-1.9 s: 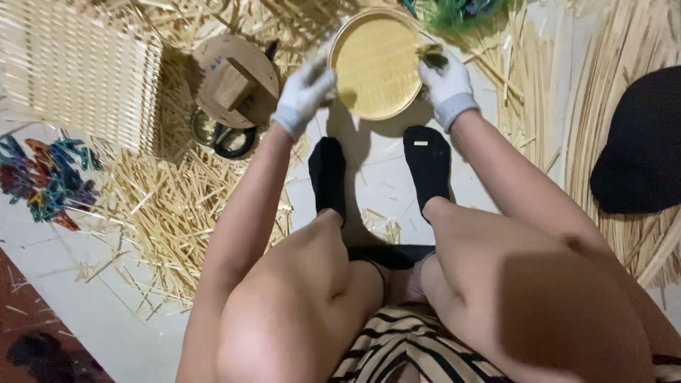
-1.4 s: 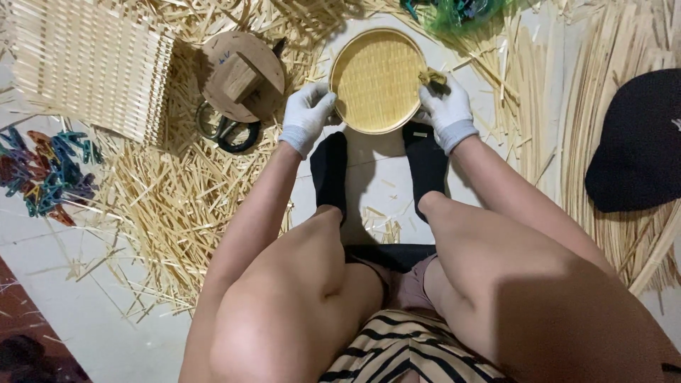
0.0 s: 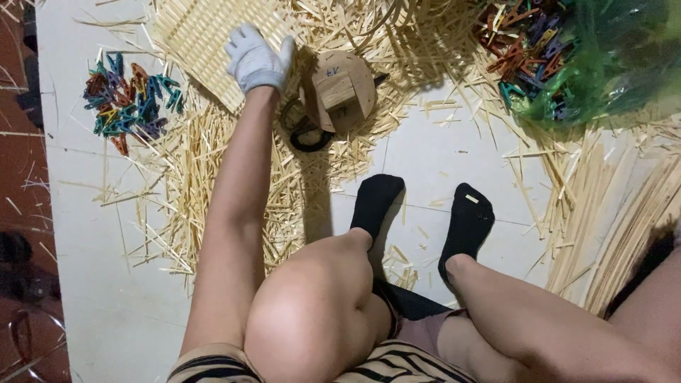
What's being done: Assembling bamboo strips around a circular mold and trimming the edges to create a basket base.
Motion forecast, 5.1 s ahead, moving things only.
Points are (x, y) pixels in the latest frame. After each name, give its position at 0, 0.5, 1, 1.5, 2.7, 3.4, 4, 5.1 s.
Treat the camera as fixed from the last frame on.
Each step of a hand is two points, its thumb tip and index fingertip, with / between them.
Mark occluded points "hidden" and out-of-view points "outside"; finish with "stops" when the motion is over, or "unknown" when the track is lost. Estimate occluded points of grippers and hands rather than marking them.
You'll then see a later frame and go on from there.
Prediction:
square woven bamboo mat: (220, 40) (209, 16) (456, 115) (425, 164) (421, 161) (421, 163) (431, 168) (435, 168)
round wooden mold with block handle: (339, 91) (339, 91) (339, 91) (344, 89) (430, 166) (428, 166) (431, 170) (428, 176)
left hand: (284, 42)/(257, 30) (237, 30)/(235, 31) (409, 133)/(417, 122) (361, 112)/(352, 65) (434, 185)/(442, 144) (433, 185)/(440, 143) (438, 181)/(444, 136) (389, 93)/(385, 95)

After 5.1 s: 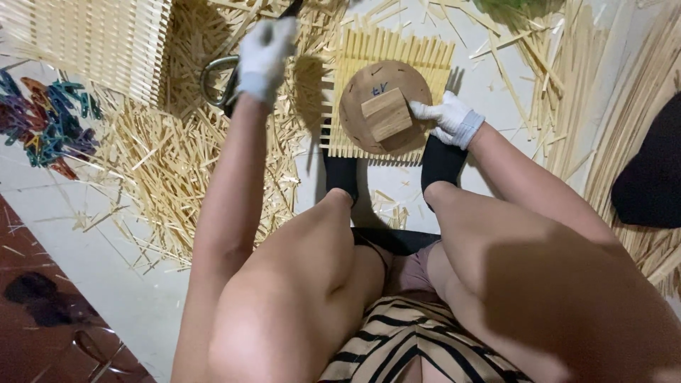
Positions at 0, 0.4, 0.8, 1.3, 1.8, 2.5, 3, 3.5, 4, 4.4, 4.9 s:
square woven bamboo mat: (388, 96) (390, 96) (388, 94) (386, 85) (394, 90) (387, 88) (387, 90) (393, 71) (391, 77) stops
thin bamboo strip: hidden (303, 86) (218, 62) (96, 175) hidden hidden hidden hidden hidden hidden hidden
left hand: (292, 27)/(290, 31) (285, 37)/(288, 33) (198, 47)/(207, 53) (139, 180)/(96, 176) (350, 107)/(368, 86) (374, 75)/(363, 26) (375, 73)/(360, 34) (363, 104)/(380, 70) (356, 121)/(377, 76) (354, 112)/(380, 78) (354, 124)/(382, 81)
right hand: (413, 106)/(408, 92) (414, 106)/(415, 92) (415, 104)/(419, 95) (407, 100)/(383, 100) (429, 110)/(400, 110) (409, 98)/(415, 18) (410, 95)/(414, 30) (419, 99)/(410, 64) (402, 133)/(406, 72) (403, 132)/(407, 74) (408, 130)/(406, 76)

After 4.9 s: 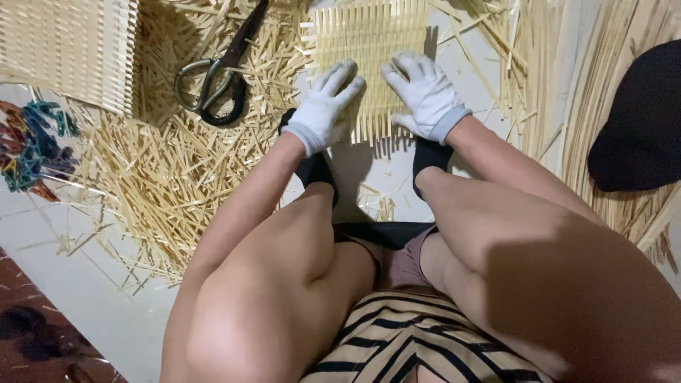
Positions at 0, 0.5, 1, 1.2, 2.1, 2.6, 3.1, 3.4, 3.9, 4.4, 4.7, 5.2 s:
thin bamboo hoop: hidden hidden hidden hidden hidden hidden hidden hidden (316, 45) (372, 98) (369, 65) (363, 71)
left hand: (339, 118)/(362, 72) (373, 129)/(378, 80) (373, 127)/(377, 87) (376, 130)/(377, 82) (347, 87)/(324, 75) (343, 86)/(315, 76) outside outside (255, 94)/(261, 99) (306, 87)/(320, 95) (305, 88)/(305, 83) (315, 91)/(301, 59)
right hand: (392, 118)/(384, 64) (377, 125)/(387, 69) (364, 93)/(376, 45) (352, 53)/(352, 18) (397, 82)/(426, 59) (398, 89)/(414, 71) (398, 91)/(367, 74) (397, 94)/(367, 75) (395, 70)/(378, 59) (404, 52)/(397, 38) (431, 40)/(424, 26) (415, 67)/(416, 41)

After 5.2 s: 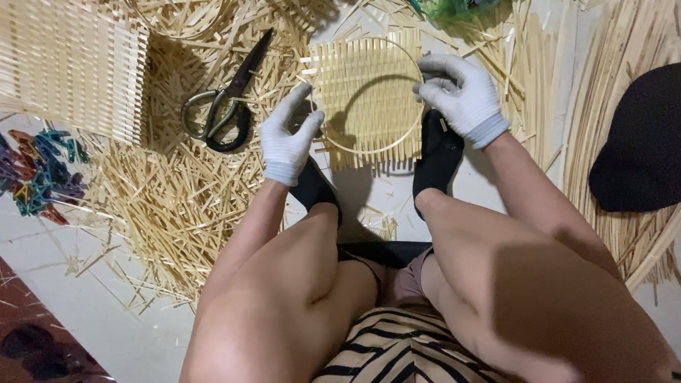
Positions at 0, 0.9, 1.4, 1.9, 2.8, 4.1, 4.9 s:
thin bamboo hoop: (368, 96) (370, 98) (370, 94) (370, 106) (367, 120) (365, 104) (362, 95)
left hand: (321, 115)/(308, 85) (328, 106)/(319, 89) (329, 100)/(322, 82) (330, 112)/(323, 82) (330, 124)/(324, 99) (347, 69)/(355, 54) (334, 77)/(334, 61)
right hand: (418, 92)/(419, 67) (411, 87)/(414, 68) (408, 83)/(412, 55) (411, 94)/(415, 72) (406, 110)/(408, 90) (363, 45)/(373, 54) (351, 44)/(353, 33)

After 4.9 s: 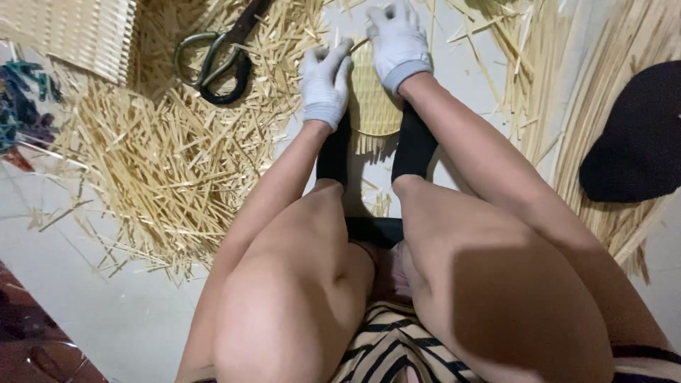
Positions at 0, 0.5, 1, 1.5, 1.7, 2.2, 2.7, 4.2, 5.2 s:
square woven bamboo mat: (375, 90) (378, 102) (390, 117) (393, 113) (399, 100) (391, 122) (387, 117) (388, 112) (403, 88)
thin bamboo hoop: (375, 87) (378, 100) (389, 116) (392, 111) (398, 98) (389, 124) (386, 116) (386, 110) (397, 86)
left hand: (348, 64)/(350, 48) (347, 67)/(354, 59) (389, 163)/(391, 172) (362, 131)/(354, 141) (361, 88)/(355, 95) (376, 86)/(365, 56) (372, 77)/(372, 68) (345, 106)/(334, 76) (376, 98)/(373, 80)
right hand: (372, 32)/(374, 21) (358, 46)/(369, 57) (328, 95)/(349, 97) (369, 46)/(385, 69) (421, 42)/(419, 60) (400, 81)/(397, 71) (381, 75)/(383, 65) (399, 54)/(398, 62) (412, 87)/(422, 64)

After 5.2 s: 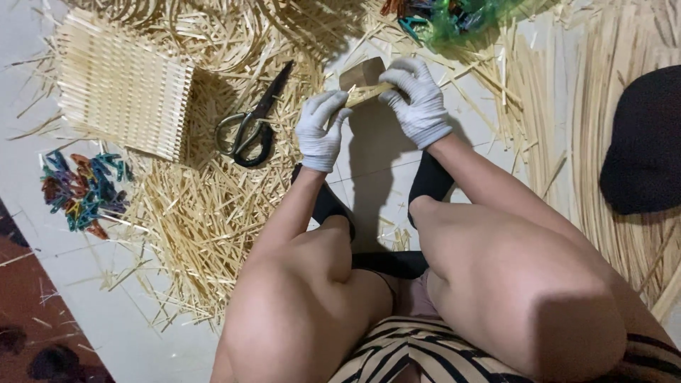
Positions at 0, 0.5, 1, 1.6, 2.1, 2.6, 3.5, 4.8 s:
square woven bamboo mat: (367, 95) (376, 100) (372, 119) (371, 110) (378, 116) (374, 100) (361, 101) (351, 93)
round wooden mold with block handle: (363, 79) (370, 83) (370, 117) (370, 110) (377, 116) (372, 101) (361, 101) (351, 82)
thin bamboo hoop: (367, 97) (376, 102) (372, 121) (371, 112) (378, 118) (374, 102) (362, 103) (352, 96)
large black scissors: (255, 118) (255, 118) (255, 118) (255, 118) (255, 118) (257, 119) (272, 176) (270, 167)
left hand: (351, 109)/(344, 94) (353, 114)/(351, 104) (375, 165)/(369, 157) (223, 218)/(171, 230) (260, 171)/(226, 159) (256, 151)/(243, 133) (244, 129)/(242, 121) (278, 201)/(259, 194)
right hand: (382, 97)/(384, 76) (389, 106)/(392, 91) (394, 152)/(393, 138) (353, 129)/(355, 82) (366, 136)/(360, 88) (359, 118)/(363, 61) (399, 109)/(391, 99) (374, 107)/(376, 75)

